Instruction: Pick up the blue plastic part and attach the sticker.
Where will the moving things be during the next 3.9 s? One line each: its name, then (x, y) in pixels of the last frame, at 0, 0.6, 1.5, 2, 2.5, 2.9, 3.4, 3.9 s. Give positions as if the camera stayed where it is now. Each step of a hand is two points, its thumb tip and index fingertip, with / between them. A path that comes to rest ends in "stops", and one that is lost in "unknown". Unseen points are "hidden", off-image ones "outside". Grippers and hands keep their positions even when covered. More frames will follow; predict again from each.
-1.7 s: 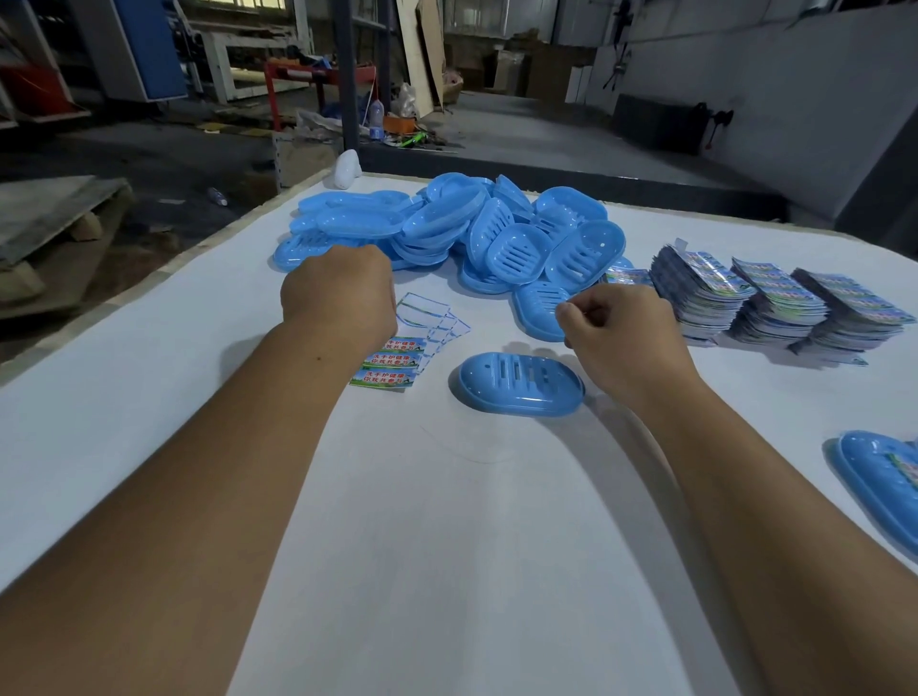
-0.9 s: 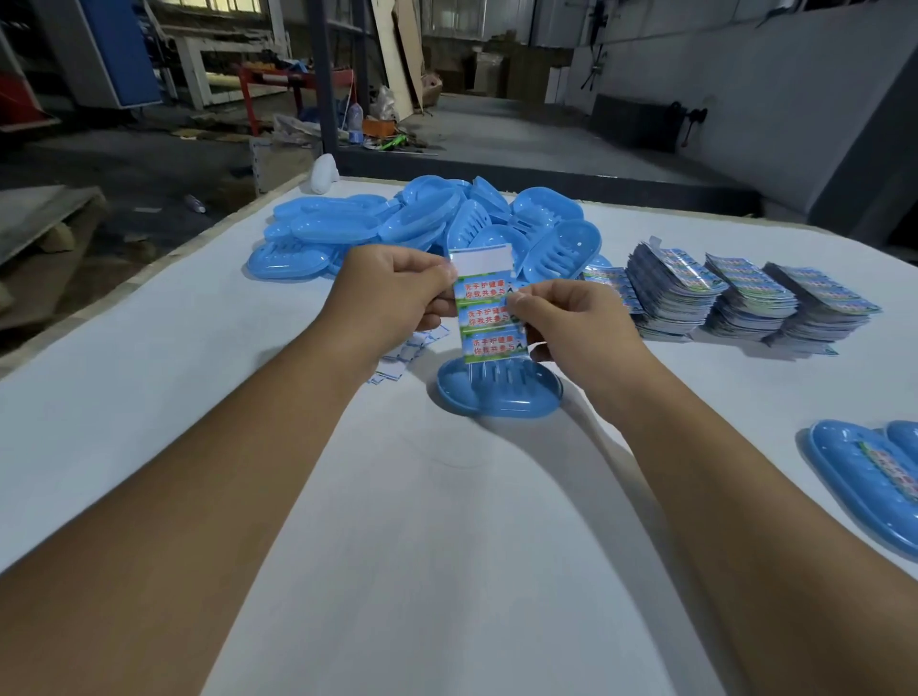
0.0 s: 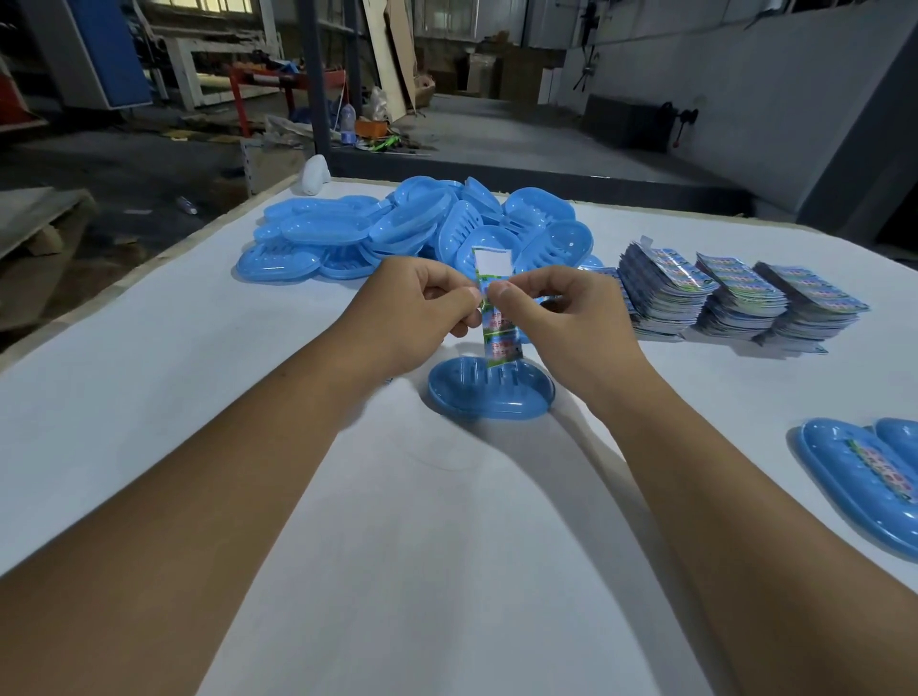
sticker backing sheet: (498, 306) (490, 311) (390, 318) hidden hidden hidden hidden hidden
colorful label sticker: (495, 287) (491, 297) (507, 301) (497, 303) (487, 300) (484, 304) (489, 338) (487, 369)
left hand: (472, 293)/(481, 306) (474, 298)/(480, 314) (354, 299)/(350, 307) (462, 282)/(464, 294) (489, 294)/(490, 306) (469, 286)/(462, 307) (463, 328)/(431, 343) (477, 358)/(449, 366)
right hand: (494, 280)/(501, 294) (502, 286)/(488, 306) (524, 289)/(515, 317) (512, 289)/(516, 321) (495, 290)/(497, 315) (507, 293)/(512, 315) (508, 329)/(526, 353) (495, 361)/(550, 376)

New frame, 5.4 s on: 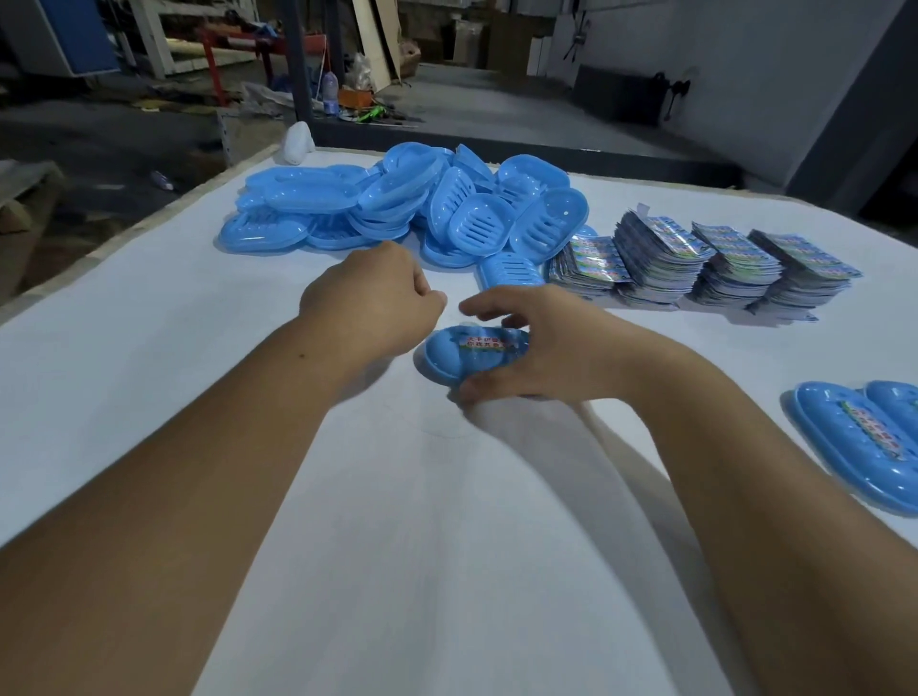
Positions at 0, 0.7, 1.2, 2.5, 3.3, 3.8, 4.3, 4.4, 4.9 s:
blue plastic soap dish: (485, 354) (769, 403) (845, 418) (808, 416) stops
blue plastic soap dish: (509, 274) (509, 274) (509, 274) (503, 300) (486, 349) (478, 353) stops
sticker backing sheet: hidden hidden hidden hidden (349, 293) (349, 293) (351, 298) (365, 277) (465, 246)
colorful label sticker: (486, 344) (759, 400) (821, 410) (813, 414) stops
colorful label sticker: hidden hidden hidden hidden hidden (356, 342) (360, 339) (363, 325) (475, 301)
colorful label sticker: hidden hidden hidden hidden hidden hidden (373, 318) (383, 304) (475, 271)
left hand: (438, 292)/(420, 306) (469, 297)/(452, 278) (466, 300)/(429, 311) (467, 307)/(451, 261) (485, 384)/(479, 317) (386, 301)/(337, 286) (362, 272)/(364, 263) (395, 250)/(372, 245) (444, 238)/(400, 227)
right hand: (455, 393)/(456, 315) (685, 392)/(735, 364) (743, 398)/(784, 361) (496, 318)/(510, 280) (503, 379)/(488, 332) (521, 306)/(510, 284) (511, 298)/(501, 287) (505, 289)/(496, 280) (498, 254)/(497, 284)

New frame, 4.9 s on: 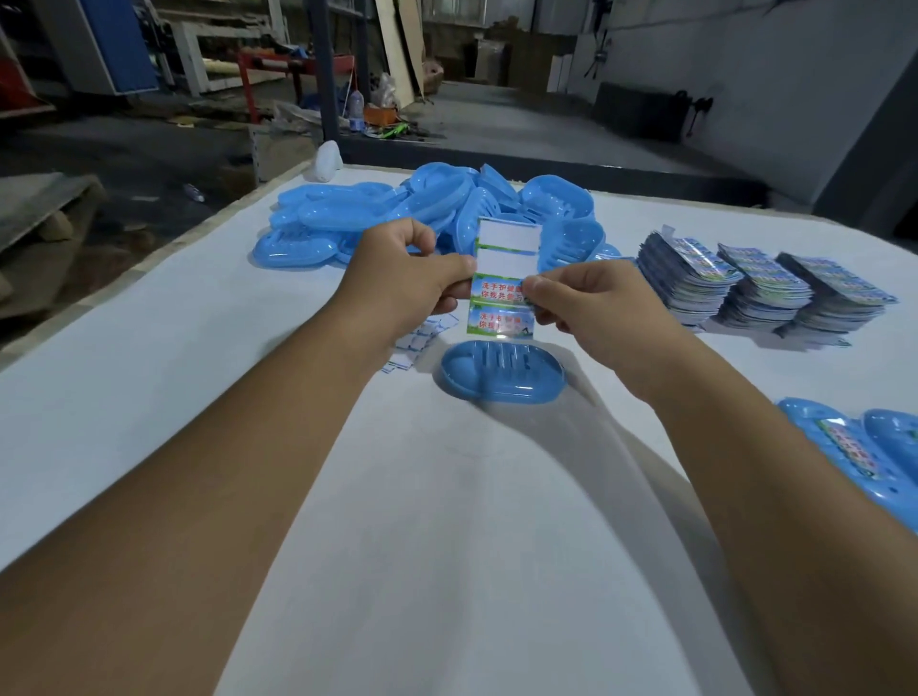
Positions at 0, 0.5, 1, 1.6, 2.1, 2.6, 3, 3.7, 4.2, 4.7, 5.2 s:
sticker backing sheet: (503, 278) (515, 284) (500, 286) (503, 289) (500, 285) (499, 280) (470, 282) (396, 328) (402, 346) hidden hidden
colorful label sticker: (501, 321) (513, 325) (502, 325) (506, 328) (497, 321) (498, 320) (509, 318) (516, 325) (507, 316) (514, 300) (508, 300)
colorful label sticker: (501, 291) (509, 293) hidden hidden hidden (499, 291) (469, 289) (395, 333) hidden hidden hidden
left hand: (471, 259)/(429, 249) (487, 283)/(454, 261) (502, 292)/(462, 271) (499, 295)/(465, 283) (486, 285)/(458, 273) (470, 280)/(446, 268) (440, 287)/(412, 259) (365, 321)/(353, 289) (470, 290)/(462, 303) (511, 299)/(511, 315) (495, 282)/(490, 302)
right hand: (524, 275)/(522, 305) (523, 284)/(544, 293) (506, 283)/(504, 306) (508, 301)/(508, 329) (512, 310)/(497, 317) (503, 313)/(506, 333) (527, 318)/(531, 339) (522, 320)/(534, 339) (514, 309)/(530, 331) (511, 289)/(524, 315) (527, 294)/(533, 317)

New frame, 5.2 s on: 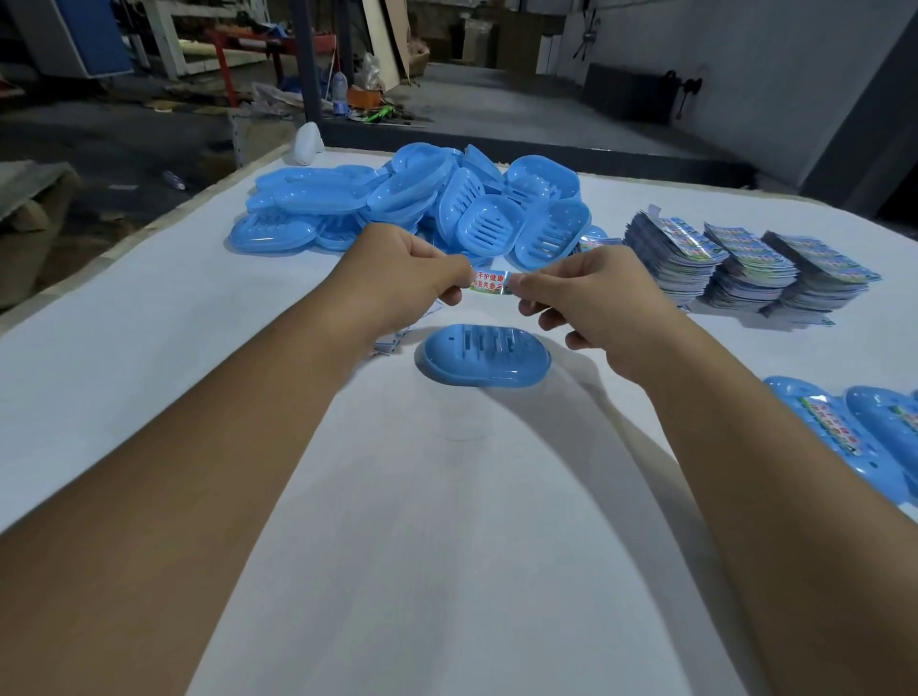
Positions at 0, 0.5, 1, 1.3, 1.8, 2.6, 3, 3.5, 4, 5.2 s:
blue plastic soap dish: (486, 356) (486, 356) (486, 356) (486, 356) (486, 356) (483, 354) (634, 383) (769, 424) (823, 423) (822, 440)
colorful label sticker: (491, 281) (494, 301) (485, 337) (486, 339) (484, 340) (481, 343) (643, 383) (783, 428) hidden (827, 432)
left hand: (477, 263)/(472, 284) (472, 288)/(465, 308) (472, 324)/(444, 337) (465, 328)/(448, 339) (476, 325)/(448, 328) (452, 271)/(427, 293) (465, 275)/(435, 295) (482, 295)/(445, 308) (475, 293)/(444, 305) (451, 279)/(428, 291)
right hand: (511, 276)/(517, 299) (515, 299)/(525, 316) (493, 332)/(536, 349) (494, 334)/(534, 351) (485, 334)/(541, 352) (450, 393)/(455, 310) (579, 391)/(621, 326) (709, 417)/(765, 365) (721, 405)/(777, 345) (488, 258)/(494, 251)

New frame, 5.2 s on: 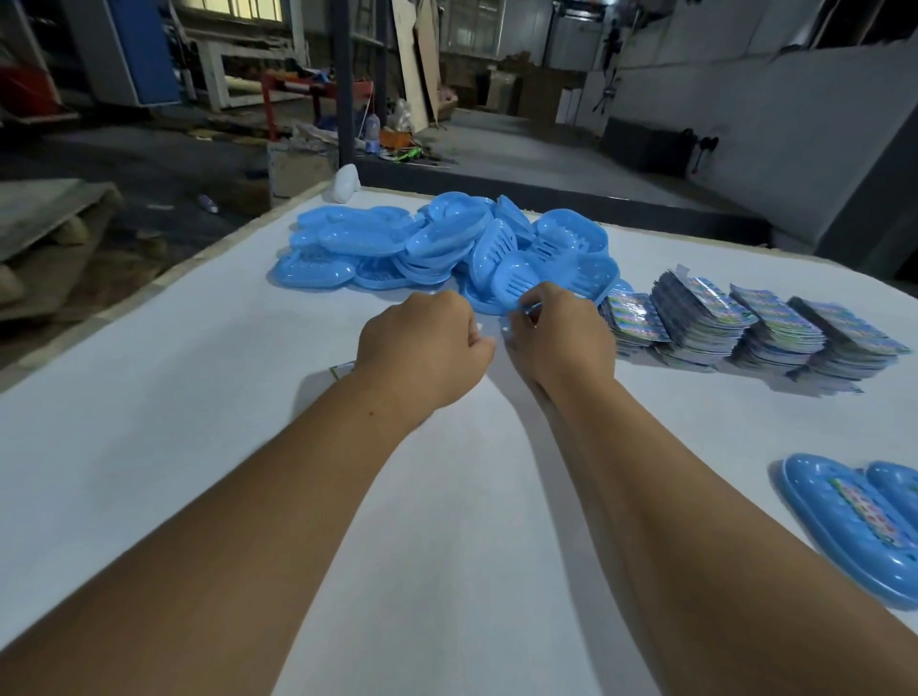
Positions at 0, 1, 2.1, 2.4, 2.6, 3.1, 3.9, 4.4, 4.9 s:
blue plastic soap dish: (518, 281) (528, 404) stops
sticker backing sheet: hidden (405, 347) (426, 337) (431, 337) (463, 294) (528, 296) (518, 312) (515, 314) (499, 320)
colorful label sticker: hidden hidden hidden hidden (458, 299) (522, 310) (521, 322) (518, 324) (524, 329)
left hand: (487, 328)/(463, 338) (553, 440)/(555, 362) (416, 342)/(394, 309) (396, 313)/(412, 286) (447, 260)/(446, 243) (490, 303)/(489, 276) (522, 315)/(510, 285) (503, 321)/(496, 289) (466, 323)/(459, 294)
right hand: (519, 307)/(525, 300) (607, 268)/(573, 317) (533, 296)/(547, 353) (530, 298)/(548, 356) (521, 311)/(529, 345) (547, 298)/(531, 326) (520, 302)/(516, 328) (534, 308)/(518, 334) (541, 313)/(530, 335)

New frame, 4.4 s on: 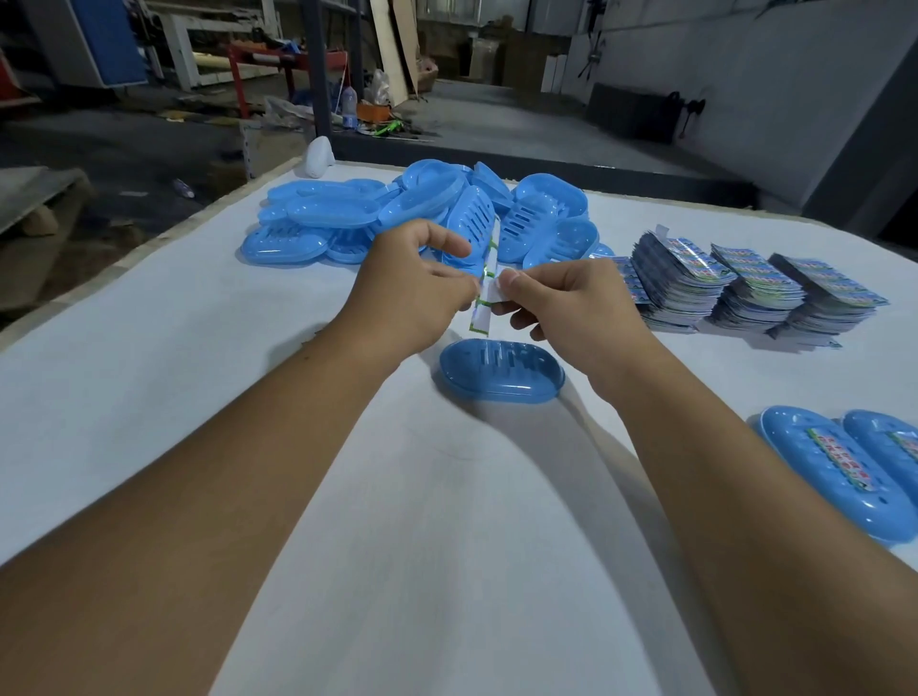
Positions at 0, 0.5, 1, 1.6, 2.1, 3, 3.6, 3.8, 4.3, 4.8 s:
sticker backing sheet: (488, 277) (473, 286) (451, 288) (401, 321) hidden hidden hidden hidden hidden hidden
colorful label sticker: (492, 288) (499, 294) (497, 298) (506, 297) (501, 297) (489, 300) (497, 331) (500, 345) (501, 352) (498, 355)
left hand: (476, 285)/(468, 252) (439, 290)/(431, 260) (413, 293)/(401, 265) (374, 292)/(364, 277) (505, 285)/(497, 298) (476, 278)/(462, 296) (479, 317)/(448, 329) (486, 332)/(455, 346) (483, 342)/(457, 351) (491, 346)/(463, 352)
right hand: (508, 271)/(493, 298) (516, 276)/(505, 300) (521, 278)/(513, 299) (517, 272)/(520, 305) (501, 272)/(515, 305) (504, 292)/(515, 322) (510, 329)/(536, 350) (513, 344)/(546, 357) (518, 352)/(556, 364) (494, 353)/(552, 368)

